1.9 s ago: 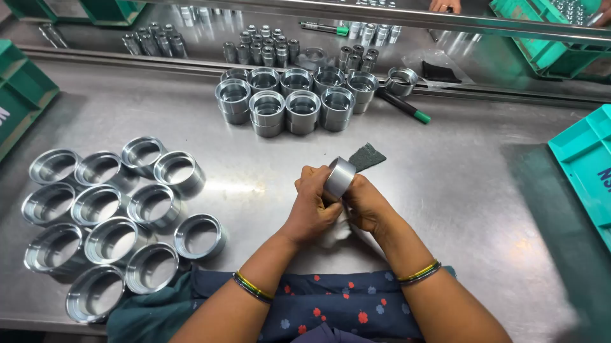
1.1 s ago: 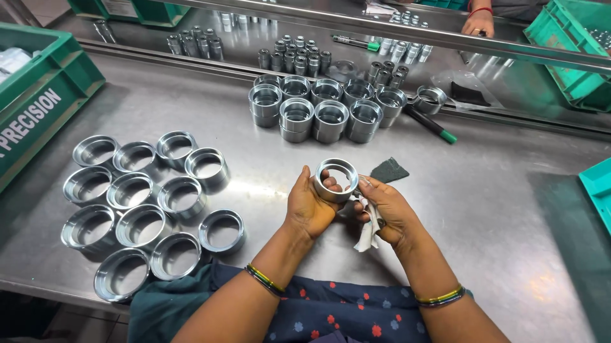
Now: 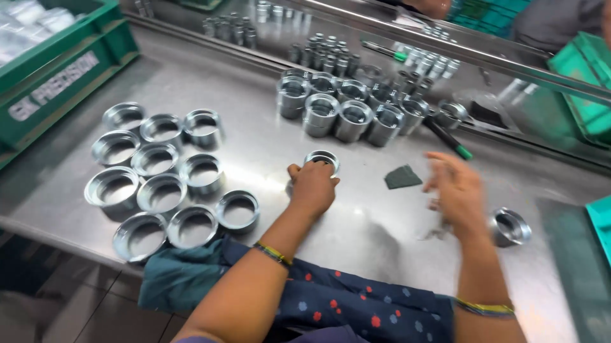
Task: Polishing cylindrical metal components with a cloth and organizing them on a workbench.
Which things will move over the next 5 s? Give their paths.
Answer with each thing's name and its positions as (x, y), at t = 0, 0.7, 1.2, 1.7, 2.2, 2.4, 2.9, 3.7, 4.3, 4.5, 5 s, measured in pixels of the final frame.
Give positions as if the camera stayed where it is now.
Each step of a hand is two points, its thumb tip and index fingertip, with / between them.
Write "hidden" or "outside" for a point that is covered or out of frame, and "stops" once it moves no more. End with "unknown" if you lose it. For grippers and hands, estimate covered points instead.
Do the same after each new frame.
polishing cloth: (439, 227) (422, 209) (403, 213) (384, 218) (365, 222) (363, 221) (367, 219) (373, 216) (341, 180) (351, 159) (351, 160)
dark green abrasive pad: (402, 177) (465, 190) (463, 184) stops
steel ring: (322, 164) (356, 162) (357, 173) (372, 180) (373, 180) (373, 179) (366, 180) (352, 174) (336, 165) (343, 173) (342, 171)
left hand: (335, 183)/(331, 176) (363, 183)/(358, 172) (356, 191)/(358, 178) (362, 204)/(366, 186) (361, 204)/(368, 186) (362, 202)/(369, 183) (363, 201)/(368, 179) (332, 159)/(338, 170) (315, 146)/(349, 158) (317, 149)/(349, 153) (320, 146)/(352, 150)
right hand: (435, 162)/(427, 156) (424, 181)/(451, 159) (379, 175)/(390, 151) (374, 186)/(367, 165) (368, 191)/(361, 179) (363, 189)/(358, 181) (371, 187)/(368, 170) (360, 188)/(359, 166) (342, 196)/(331, 174) (366, 177)/(351, 156) (365, 173)/(352, 157)

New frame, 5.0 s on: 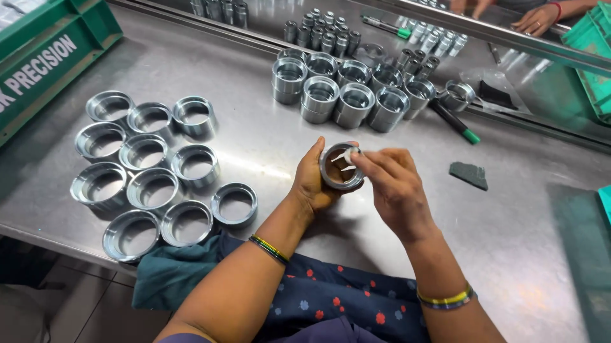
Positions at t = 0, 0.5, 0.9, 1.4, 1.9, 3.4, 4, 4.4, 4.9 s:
polishing cloth: (351, 156) (359, 210) (355, 188) (378, 194) (468, 254) hidden (371, 222) (369, 219) (369, 208)
steel ring: (342, 167) (346, 163) (368, 167) (369, 170) (469, 211) (512, 224) stops
steel ring: (234, 205) (234, 205) (234, 205) (234, 205) (234, 205) (404, 177) (401, 179) (399, 180) (297, 97)
left hand: (318, 138)/(353, 142) (325, 138)/(350, 142) (348, 145)/(368, 155) (347, 148)/(367, 156) (332, 169)/(309, 154) (374, 206)/(383, 186) (375, 205)/(386, 181) (380, 203)/(387, 187) (291, 78)/(291, 90)
right hand: (367, 170)/(353, 154) (357, 201)/(347, 184) (362, 201)/(351, 183) (364, 195)/(363, 176) (473, 217)/(471, 217) (394, 179)/(393, 150) (382, 179)/(376, 168) (380, 181)/(372, 168) (370, 171)/(361, 168)

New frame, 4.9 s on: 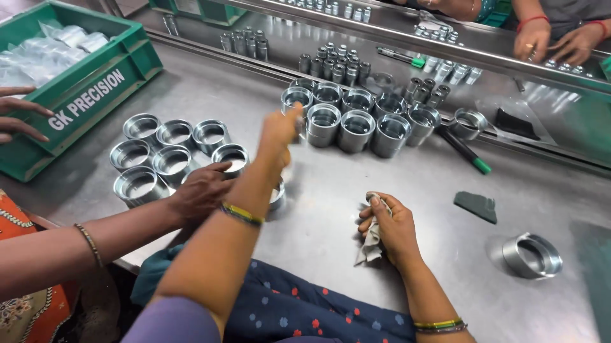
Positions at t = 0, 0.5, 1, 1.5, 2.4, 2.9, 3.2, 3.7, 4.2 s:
polishing cloth: (370, 238) (374, 249) (372, 247) (371, 258) (378, 271) (386, 274) (384, 272) (411, 254) (409, 250)
steel ring: (298, 124) (301, 74) (305, 77) (295, 89) (295, 89) hidden hidden hidden hidden
steel ring: (274, 195) (274, 195) (274, 195) (270, 199) (377, 221) (379, 227) (373, 222) (368, 208) (278, 141)
left hand: (300, 106)/(300, 117) (296, 88)/(298, 76) (298, 91)/(302, 91) (280, 234)/(273, 215) (364, 251)/(377, 227) (364, 252)/(382, 227) (362, 246)/(373, 223) (376, 231)/(375, 215) (289, 149)/(288, 139)
right hand: (373, 199)/(366, 196) (373, 211)/(366, 205) (373, 210)/(366, 204) (371, 218)/(366, 212) (386, 219)/(373, 210) (399, 206)/(371, 225) (397, 204)/(362, 225) (408, 224)/(423, 195) (405, 216)/(411, 202)

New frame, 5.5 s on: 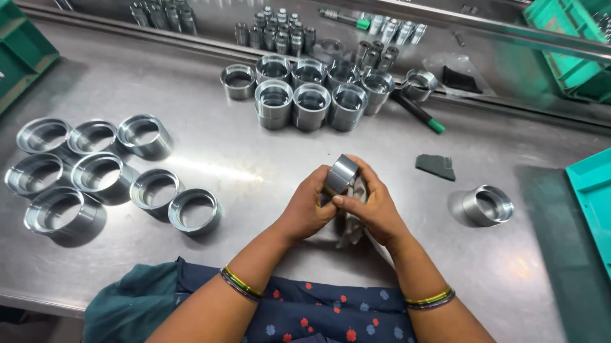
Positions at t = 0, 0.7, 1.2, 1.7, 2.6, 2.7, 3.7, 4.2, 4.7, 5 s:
polishing cloth: (353, 217) (350, 216) (349, 220) (353, 244) (368, 244) (373, 246) (358, 228) (360, 243) (355, 254) (416, 249)
steel ring: (341, 175) (343, 177) (342, 176) (326, 202) (474, 177) stops
steel ring: (194, 212) (194, 212) (194, 212) (194, 212) (339, 183) (354, 190) (352, 185) (335, 183) (326, 197) (394, 194)
left hand: (341, 200)/(340, 181) (337, 206)/(342, 182) (339, 208)/(344, 183) (308, 169)/(319, 184) (334, 189)/(330, 174) (343, 209)/(346, 189) (345, 214)/(352, 186) (338, 188)/(338, 175) (305, 156)/(317, 179) (213, 178)/(188, 165)
right hand: (337, 196)/(342, 159) (332, 194)/(344, 163) (348, 180)/(336, 171) (337, 183)/(330, 194) (380, 172)/(336, 191) (387, 174)/(343, 200) (374, 177)/(346, 179) (358, 183)/(342, 191) (336, 201)/(333, 202) (391, 217)/(397, 207)

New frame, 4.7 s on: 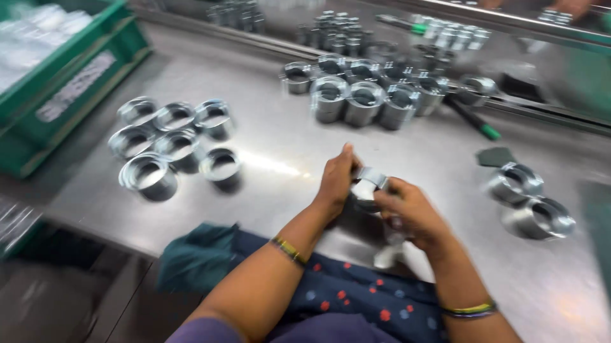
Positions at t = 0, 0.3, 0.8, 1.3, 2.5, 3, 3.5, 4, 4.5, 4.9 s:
polishing cloth: (391, 246) (455, 252) (411, 232) (408, 233) (402, 238) (407, 230) (401, 227) (407, 236) (399, 225) (404, 236)
steel ring: (368, 189) (436, 196) (496, 205) stops
steel ring: (221, 167) (217, 167) (377, 147) (403, 172) (298, 119) stops
steel ring: (214, 118) (214, 118) (214, 118) (214, 118) (211, 122) (372, 166) (398, 168) (401, 171) stops
left hand: (350, 149)/(359, 173) (264, 162)/(244, 148) (380, 170)/(375, 145) (404, 196)/(403, 181) (306, 111)/(306, 103) (374, 173)/(369, 169) (392, 196)/(392, 180) (385, 199)/(394, 171) (391, 200)/(398, 179) (385, 202)/(398, 177)
right hand: (378, 192)/(374, 195) (430, 218)/(438, 209) (425, 164)/(387, 176) (424, 166)/(391, 185) (389, 187)/(382, 182) (401, 178)/(381, 186) (403, 179)/(394, 169) (416, 173)/(394, 183) (387, 186)/(404, 156) (417, 174)/(393, 190)

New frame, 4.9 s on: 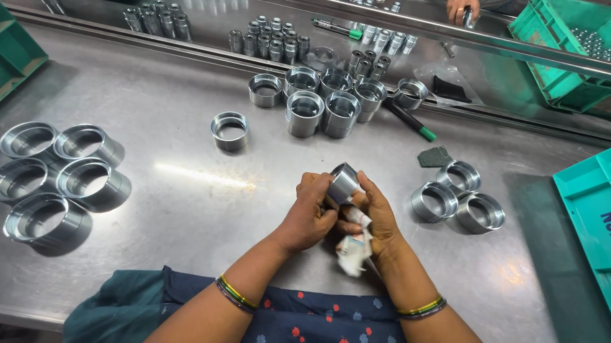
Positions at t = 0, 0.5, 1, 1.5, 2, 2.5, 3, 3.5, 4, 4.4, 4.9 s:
polishing cloth: (354, 244) (349, 240) (342, 231) (346, 224) (330, 261) stops
steel ring: (480, 212) (480, 212) (480, 212) (480, 212) (480, 212) (480, 212) (520, 216) hidden hidden hidden hidden
steel ring: (458, 178) (458, 178) (458, 178) (458, 178) (458, 178) (458, 178) (480, 172) (524, 179) (521, 181) (519, 182) (517, 185)
steel ring: (434, 202) (434, 202) (434, 202) (434, 202) (434, 202) (434, 202) (463, 206) (501, 215) stops
steel ring: (343, 183) (321, 175) (319, 173) (306, 177) (291, 161) (363, 175) (441, 176) (479, 180) stops
steel ring: (29, 142) (29, 142) (29, 142) (29, 142) (29, 142) (29, 142) (29, 142) (29, 142) (29, 142) (43, 144) (174, 167)
steel ring: (82, 145) (82, 145) (82, 145) (82, 145) (82, 145) hidden hidden hidden hidden (98, 141) (221, 169)
steel ring: (19, 180) (19, 180) (19, 180) (19, 180) (19, 180) (19, 180) (19, 180) (19, 180) (19, 180) (25, 190) (165, 211)
steel ring: (89, 182) (89, 182) (89, 182) (89, 182) (89, 182) hidden hidden hidden hidden (110, 180) (231, 216)
steel ring: (40, 220) (40, 220) (40, 220) (40, 220) (40, 220) (40, 220) (40, 220) (40, 220) (40, 220) (87, 229) (162, 247)
left hand: (330, 212)/(340, 186) (316, 175)/(318, 168) (291, 161)/(309, 162) (275, 155)/(321, 155) (259, 147)/(296, 149) (309, 167)/(303, 152) (307, 178)/(301, 168) (315, 171)/(310, 159) (135, 121)/(95, 98) (114, 150)/(96, 145) (245, 182)/(227, 164)
right hand: (359, 179)/(339, 198) (349, 180)/(333, 188) (321, 198)/(341, 159) (363, 199)/(348, 181) (344, 187)/(335, 176) (359, 196)/(362, 191) (442, 197)/(450, 170) (499, 206)/(501, 187) (399, 255)/(402, 237) (397, 252)/(404, 235) (406, 227)/(403, 215)

